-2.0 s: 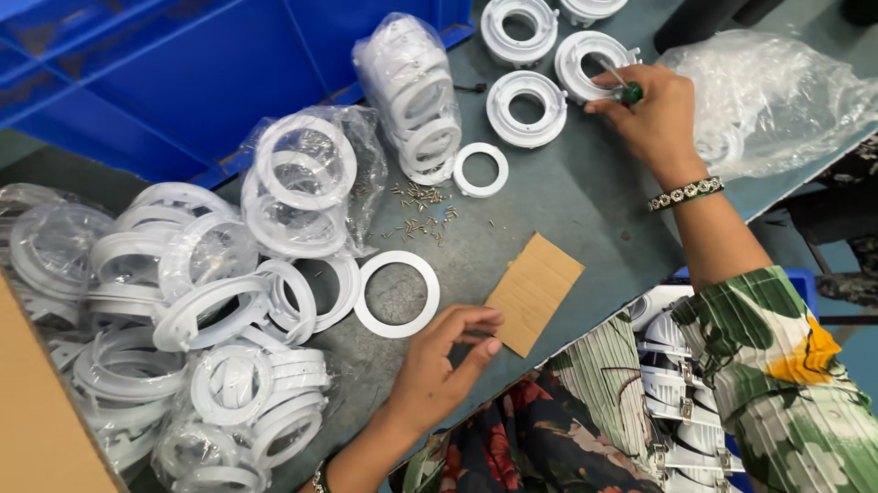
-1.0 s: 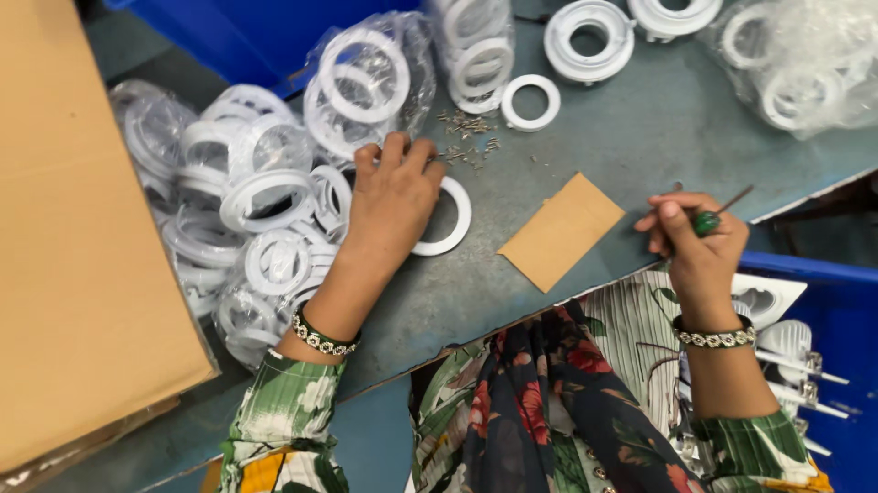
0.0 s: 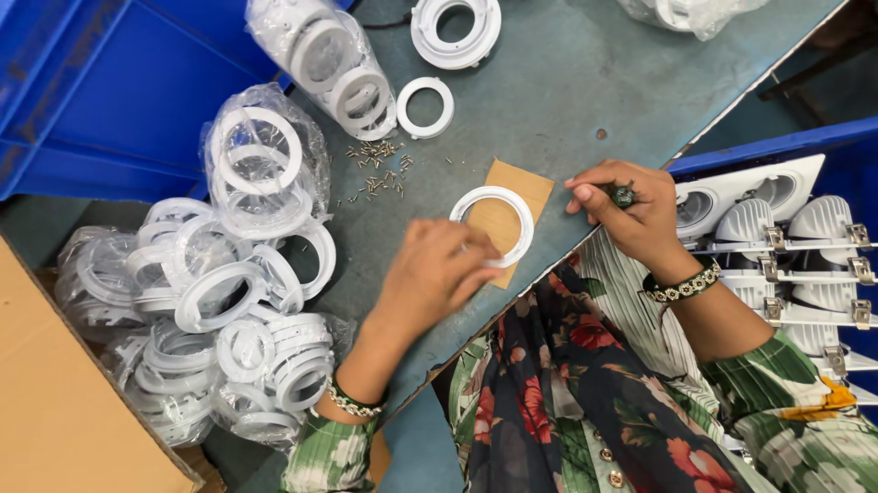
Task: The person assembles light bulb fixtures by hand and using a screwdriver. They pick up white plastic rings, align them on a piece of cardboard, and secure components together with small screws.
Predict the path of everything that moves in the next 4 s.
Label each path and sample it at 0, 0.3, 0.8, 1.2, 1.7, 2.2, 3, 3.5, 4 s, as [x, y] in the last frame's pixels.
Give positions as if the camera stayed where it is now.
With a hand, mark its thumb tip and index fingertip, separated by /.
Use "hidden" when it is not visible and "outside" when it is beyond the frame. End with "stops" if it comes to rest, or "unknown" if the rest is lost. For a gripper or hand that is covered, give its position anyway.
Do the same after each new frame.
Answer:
green-handled screwdriver: [619, 196] [621, 195] [605, 218] [601, 265] [579, 262] [530, 250] stops
small white inner ring: [425, 107] [424, 102] [503, 234] [521, 281] [496, 266] [482, 226] [482, 223] [478, 224] [474, 225]
left hand: [489, 269]/[485, 257] [439, 149]/[433, 124] [457, 219]/[480, 210] [494, 298]/[496, 244] [488, 300]/[484, 222] [465, 259]/[496, 191] [479, 259]/[479, 233] [482, 252]/[476, 232] [473, 245]/[473, 230]
right hand: [580, 185]/[572, 186] [584, 184]/[575, 183] [567, 222]/[546, 207] [559, 284]/[541, 267] [539, 279]/[525, 251] [504, 256]/[536, 169] [504, 255]/[516, 186] [507, 254]/[517, 202] [504, 255]/[517, 208]

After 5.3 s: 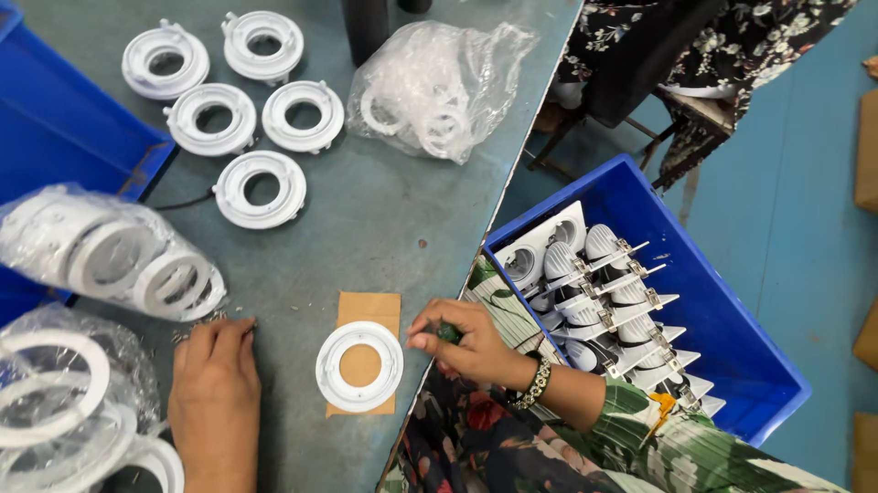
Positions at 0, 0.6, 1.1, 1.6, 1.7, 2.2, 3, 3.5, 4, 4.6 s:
green-handled screwdriver: [447, 331] [467, 326] [460, 329] [463, 334] [462, 334] [458, 349] [436, 378] [437, 381] [463, 363] [468, 355]
small metal screw: hidden hidden hidden hidden hidden hidden [391, 397] [391, 401] [416, 371] [416, 360]
left hand: [248, 338]/[245, 326] [205, 353]/[196, 319] [207, 364]/[216, 321] [248, 337]/[242, 330] [258, 335]/[243, 333] [273, 332]/[258, 331] [377, 410]/[379, 394] [379, 417]/[381, 403] [394, 422]/[360, 383] [411, 400]/[391, 371]
right hand: [417, 340]/[415, 337] [436, 331]/[434, 327] [428, 334]/[428, 330] [430, 337]/[428, 333] [429, 338]/[427, 334] [465, 355]/[443, 336] [446, 382]/[441, 367] [449, 385]/[444, 378] [469, 372]/[468, 355] [473, 361]/[474, 346]

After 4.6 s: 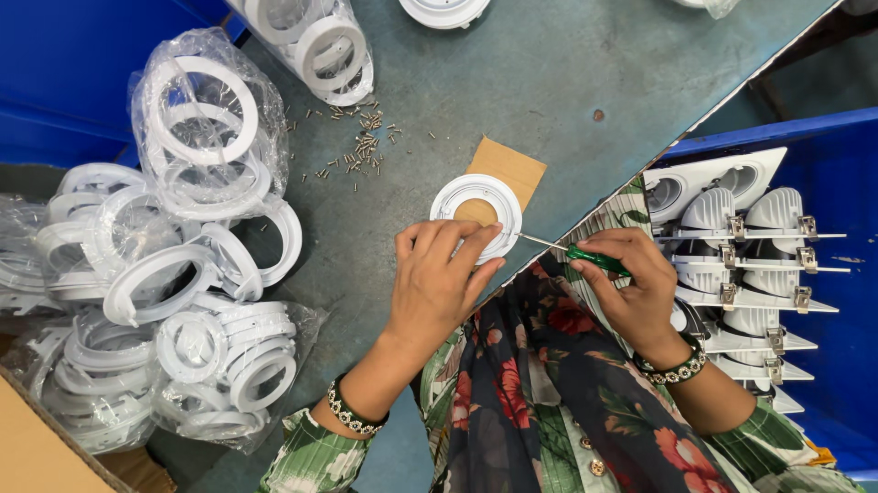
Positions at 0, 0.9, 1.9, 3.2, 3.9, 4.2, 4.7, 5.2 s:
green-handled screwdriver: [573, 252] [569, 251] [572, 271] [572, 279] [552, 272] [577, 270] stops
large white outer ring: [475, 218] [473, 219] [467, 220] [472, 220] [484, 223] [462, 223] [466, 218] [457, 201]
small white inner ring: [475, 219] [473, 221] [467, 222] [473, 221] [485, 225] [462, 224] [465, 218] [456, 203]
small metal screw: [516, 233] [516, 237] [532, 259] hidden hidden hidden hidden hidden
left hand: [501, 267]/[495, 229] [496, 265]/[495, 230] [482, 259]/[483, 228] [488, 260]/[489, 230] [506, 267]/[506, 238] [506, 257]/[491, 228] [441, 256]/[438, 221] [439, 247]/[439, 221]
right hand: [576, 260]/[586, 245] [570, 262]/[580, 245] [570, 272]/[584, 255] [569, 294]/[588, 276] [566, 265]/[546, 274] [592, 264]/[575, 266] stops

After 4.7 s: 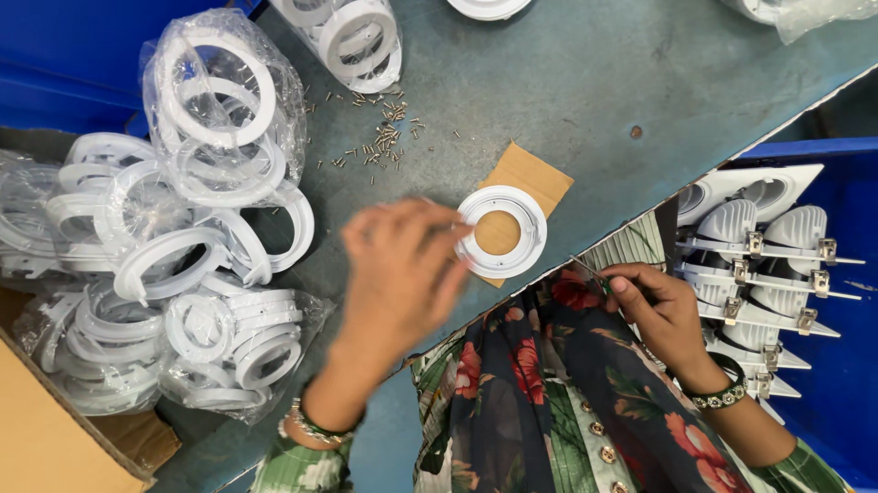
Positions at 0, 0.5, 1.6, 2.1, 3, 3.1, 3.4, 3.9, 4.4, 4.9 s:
green-handled screwdriver: [601, 282] [596, 282] [574, 287] [573, 288] [589, 285] [592, 284] [586, 278] [583, 276] [582, 275] [588, 282]
large white outer ring: [499, 231] [491, 213] [497, 216] [497, 216] [504, 216] [506, 215] [504, 213] [500, 211] [502, 210] [498, 216]
small white inner ring: [498, 231] [490, 214] [497, 216] stops
small metal screw: hidden hidden [506, 251] [518, 263] [538, 257] [541, 252] [539, 250] [539, 249] [540, 249] [551, 259]
left hand: [468, 267]/[470, 233] [467, 257]/[471, 232] [492, 251]/[508, 242] [503, 263]/[517, 256] [508, 272]/[502, 229] [506, 268]/[506, 230] [518, 264]/[520, 235] stops
right hand: [616, 282]/[603, 278] [609, 284]/[597, 276] [573, 299]/[576, 271] [570, 301]/[576, 272] [590, 298]/[596, 269] [590, 294]/[602, 271] [582, 290]/[596, 269] [580, 288]/[594, 268] [578, 285]/[591, 265] [579, 293]/[596, 271]

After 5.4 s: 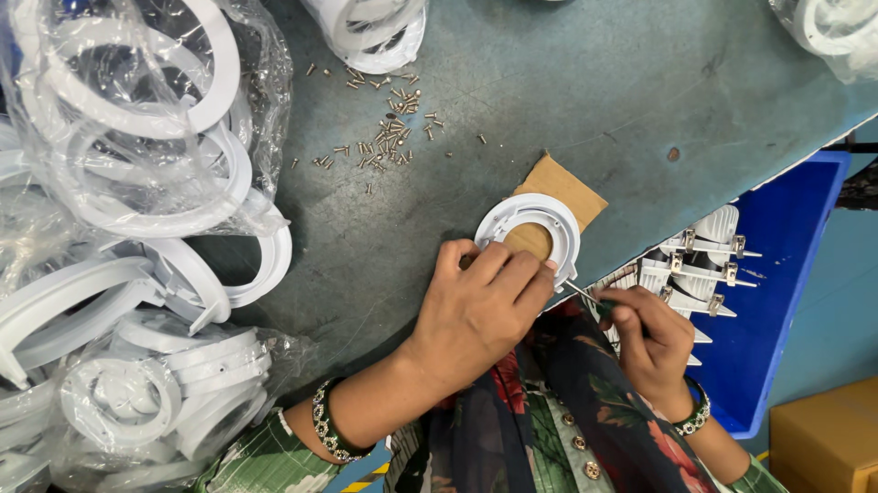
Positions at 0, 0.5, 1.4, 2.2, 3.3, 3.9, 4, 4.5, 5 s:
right hand: [610, 302]/[604, 292] [590, 323]/[613, 294] [599, 312]/[611, 296] [595, 308]/[615, 300] [598, 315]/[628, 313] [608, 323]/[619, 303] [626, 311]/[604, 302] [603, 322]/[606, 304] [595, 303]/[621, 300]

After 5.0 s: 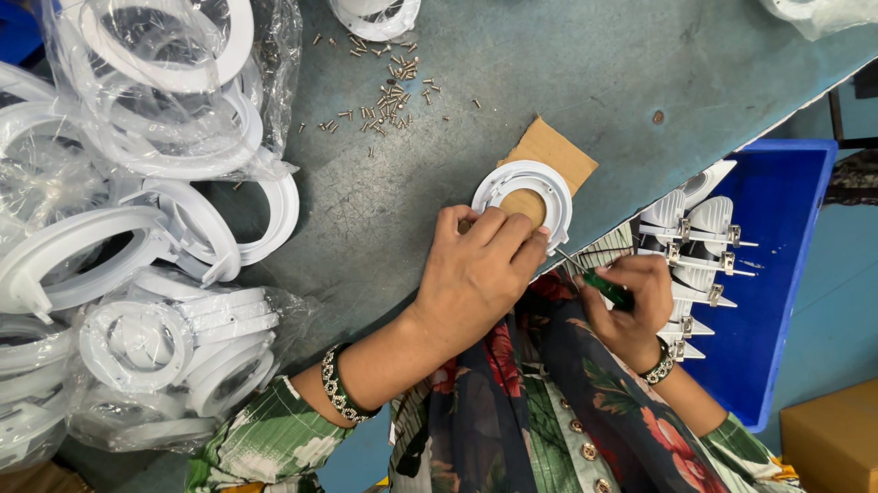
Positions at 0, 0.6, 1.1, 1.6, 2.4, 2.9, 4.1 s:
right hand: [582, 275]/[606, 270] [585, 286]/[598, 272] [588, 282]/[611, 275] [610, 271]/[588, 274] [593, 276]/[604, 268] [608, 262]/[586, 298] [600, 260]/[578, 291]

